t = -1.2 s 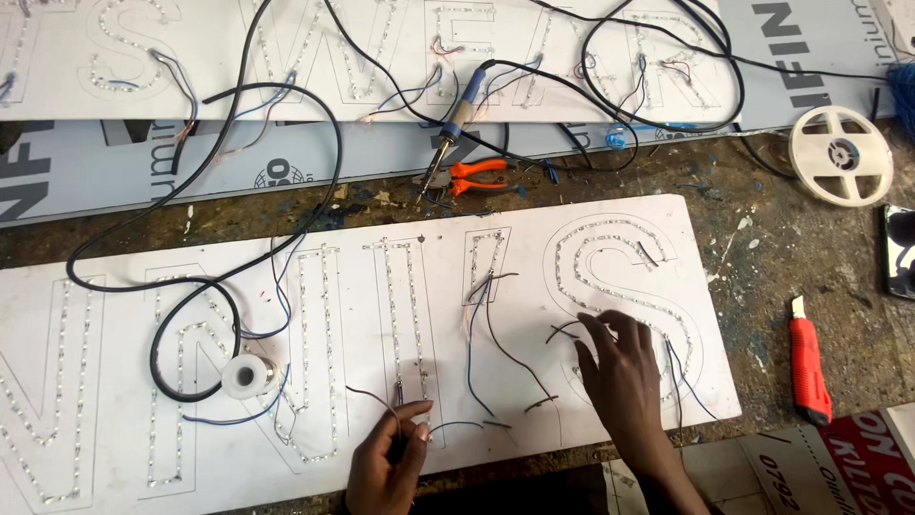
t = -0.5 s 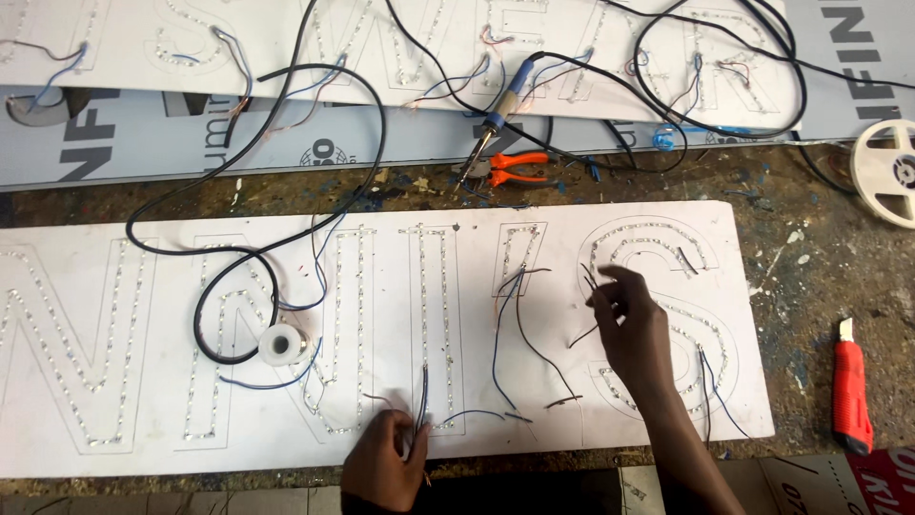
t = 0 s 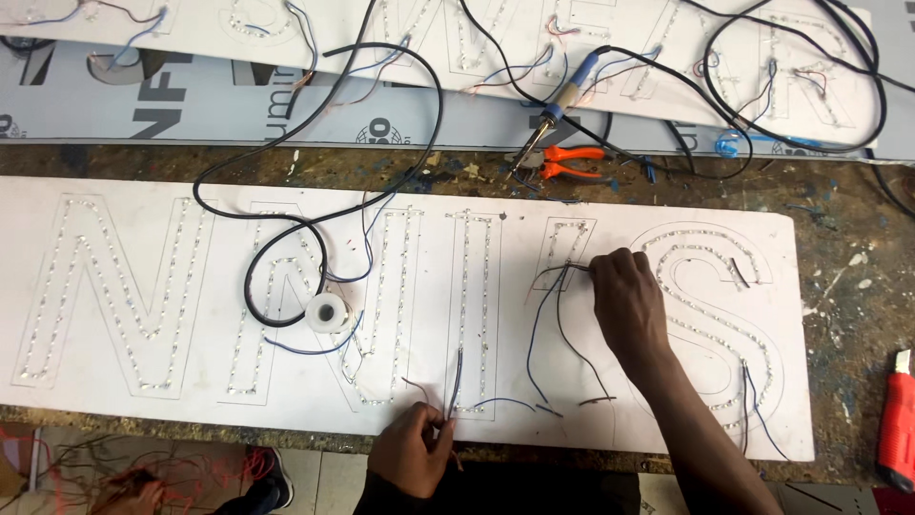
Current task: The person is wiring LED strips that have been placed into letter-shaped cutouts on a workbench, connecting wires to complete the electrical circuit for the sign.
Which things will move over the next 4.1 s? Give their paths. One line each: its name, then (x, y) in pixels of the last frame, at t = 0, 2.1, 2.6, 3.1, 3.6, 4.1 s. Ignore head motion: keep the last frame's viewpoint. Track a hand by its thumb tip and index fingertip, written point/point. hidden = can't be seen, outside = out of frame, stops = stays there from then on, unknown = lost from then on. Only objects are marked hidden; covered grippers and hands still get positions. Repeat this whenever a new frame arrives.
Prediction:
bunch of thin wire offcuts: (572, 269) hidden hidden hidden (621, 366) (668, 317)
short brown wire piece: (417, 386) (411, 311) (448, 330) (488, 351) (529, 373) hidden
left hand: (450, 423)/(437, 430) (418, 337)/(454, 349) unknown
right hand: (593, 273)/(596, 275) (591, 389)/(592, 378) (593, 400)/(597, 388) (579, 393)/(583, 377) (532, 380)/(515, 365) (606, 362)/(576, 372)

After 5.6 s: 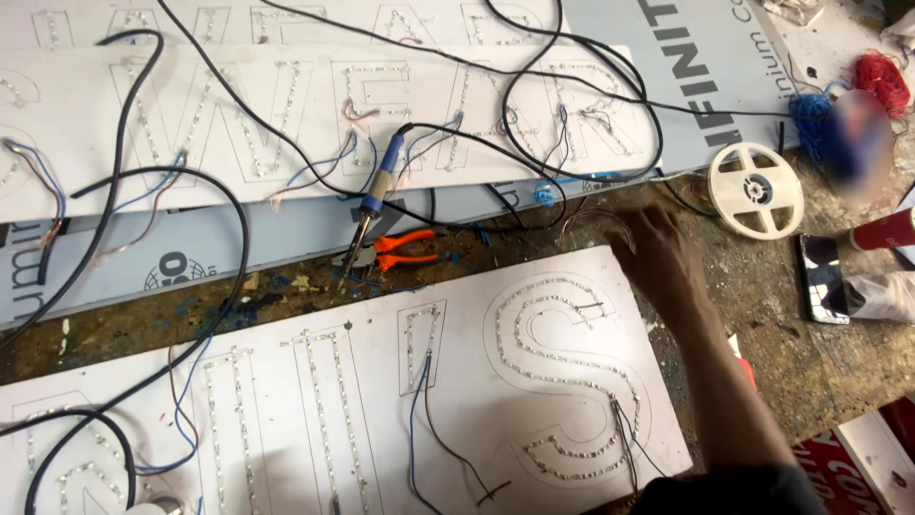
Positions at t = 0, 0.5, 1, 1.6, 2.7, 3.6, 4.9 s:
small dark wire clippings: (583, 313) (583, 313) (593, 302) (679, 274) hidden hidden hidden
right hand: (610, 241)/(617, 222) (655, 368)/(669, 361) (599, 309)/(605, 304) (652, 276)/(681, 264) (661, 367)/(662, 396) (714, 369)/(716, 373) (664, 248)/(671, 243)

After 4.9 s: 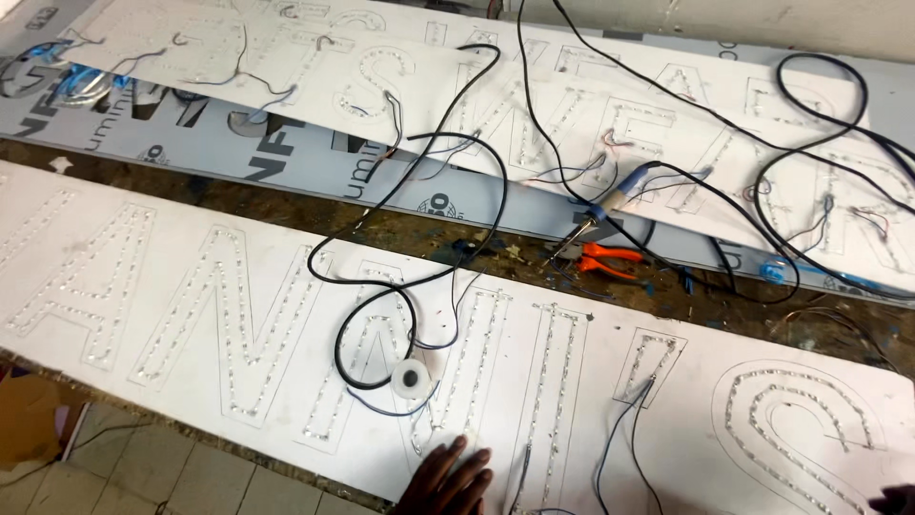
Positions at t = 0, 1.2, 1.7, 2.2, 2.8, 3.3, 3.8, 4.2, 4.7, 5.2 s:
white solder wire spool: (412, 379) (412, 379) (412, 379) (412, 379) (412, 379) (412, 379) (412, 379) (412, 379) (408, 383) (355, 404)
left hand: (484, 502)/(488, 474) (480, 490)/(485, 471) (480, 480)/(486, 465) (475, 491)/(485, 469) (467, 506)/(483, 477) (466, 505)/(481, 476) (468, 507)/(478, 470) outside/(457, 502) (405, 409)/(374, 364) (351, 421)/(321, 386)

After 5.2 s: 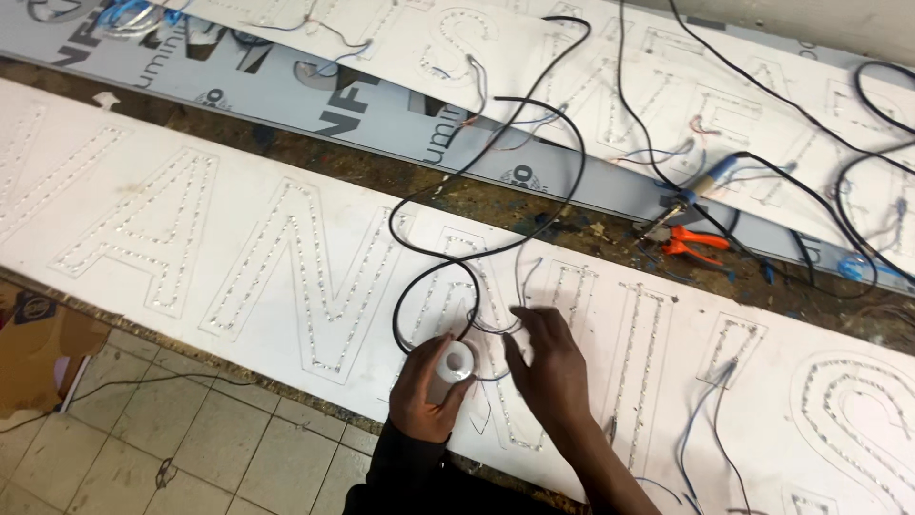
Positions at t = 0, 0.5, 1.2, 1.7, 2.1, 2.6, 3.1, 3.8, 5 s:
white solder wire spool: (456, 362) (455, 376) (471, 375) (481, 374) stops
black cable with blue and brown leads: (456, 259) (498, 254) (484, 280) (462, 280) (469, 279) (458, 287) (442, 295) (436, 298) (486, 311)
left hand: (471, 376)/(447, 339) (466, 387)/(458, 350) (521, 366)/(521, 329) (472, 305)/(471, 293) (452, 332)/(468, 305) (432, 338)/(452, 316) (413, 363)/(426, 339) (533, 446)/(525, 420) outside/(562, 504)
right hand: (507, 337)/(513, 315) (526, 294)/(522, 292) (532, 370)/(527, 351) (565, 404)/(564, 398) (521, 445)/(522, 441) (513, 500)/(520, 506) (543, 494)/(531, 474) (637, 463)/(617, 458) (615, 420)/(612, 419)

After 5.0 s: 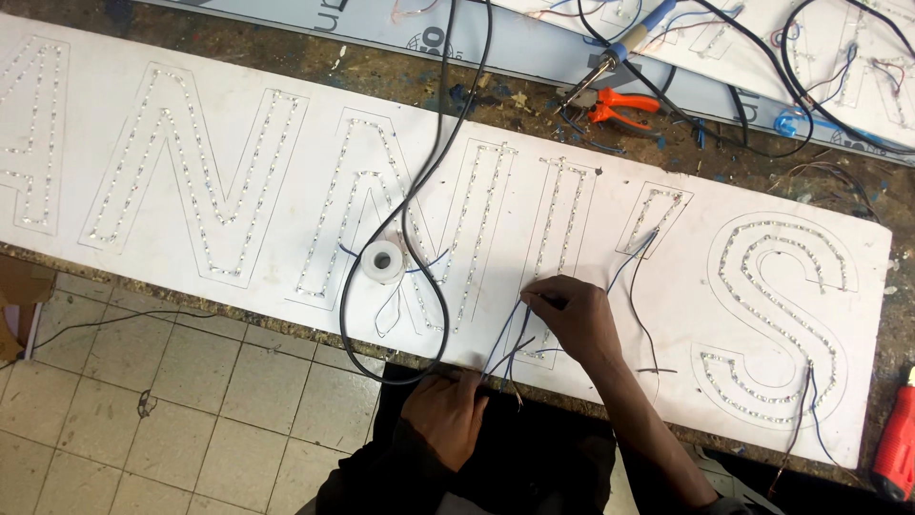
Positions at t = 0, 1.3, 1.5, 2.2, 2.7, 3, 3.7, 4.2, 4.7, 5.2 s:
black cable with blue and brown leads: (405, 205) (413, 201) (414, 203) (410, 200) (419, 198) (417, 201) (425, 188) (417, 189) (418, 189) (407, 196)
left hand: (485, 398)/(478, 381) (511, 406)/(498, 416) (501, 404)/(498, 413) (493, 413)/(485, 404) (504, 414)/(489, 407) (554, 413)/(496, 401) (503, 404)/(494, 401) (473, 389)/(469, 385) (470, 391)/(464, 390) (463, 397)/(467, 382)
right hand: (526, 297)/(525, 298) (521, 304)/(519, 304) (523, 302)/(520, 303) (526, 303)/(526, 302) (542, 304)/(540, 301) (553, 308)/(552, 308) (557, 300)/(554, 302) (533, 291)/(532, 293) (532, 294)/(530, 297) (535, 298)/(532, 301)

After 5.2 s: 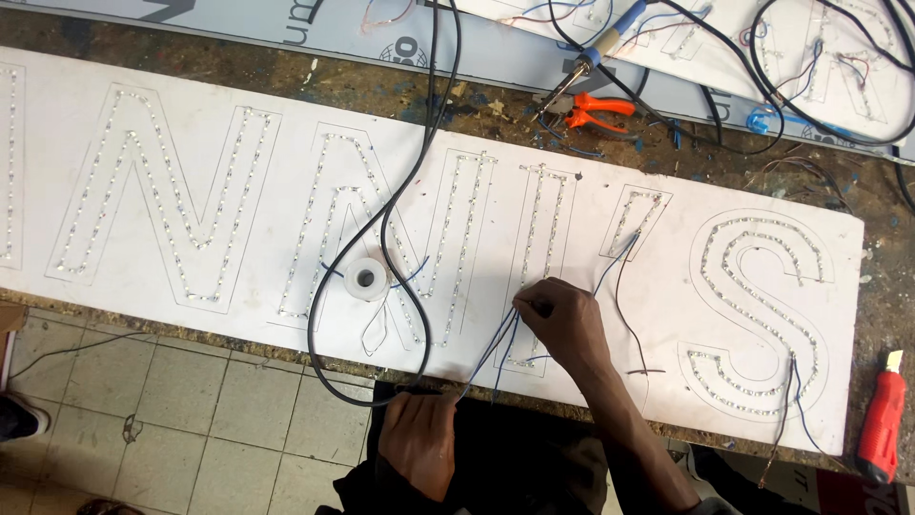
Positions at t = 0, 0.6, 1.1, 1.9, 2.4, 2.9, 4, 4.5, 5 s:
left hand: (455, 409)/(458, 394) (441, 402)/(454, 376) (464, 397)/(461, 378) (466, 396)/(468, 386) (475, 386)/(474, 382) (468, 390)/(468, 384) (471, 383)/(466, 391) stops
right hand: (521, 305)/(519, 309) (525, 305)/(522, 311) (524, 304)/(521, 310) (801, 193)/(825, 176) (857, 141)/(857, 143) (711, 248)/(718, 244) (791, 226)/(805, 214) (847, 96)/(900, 81) unknown

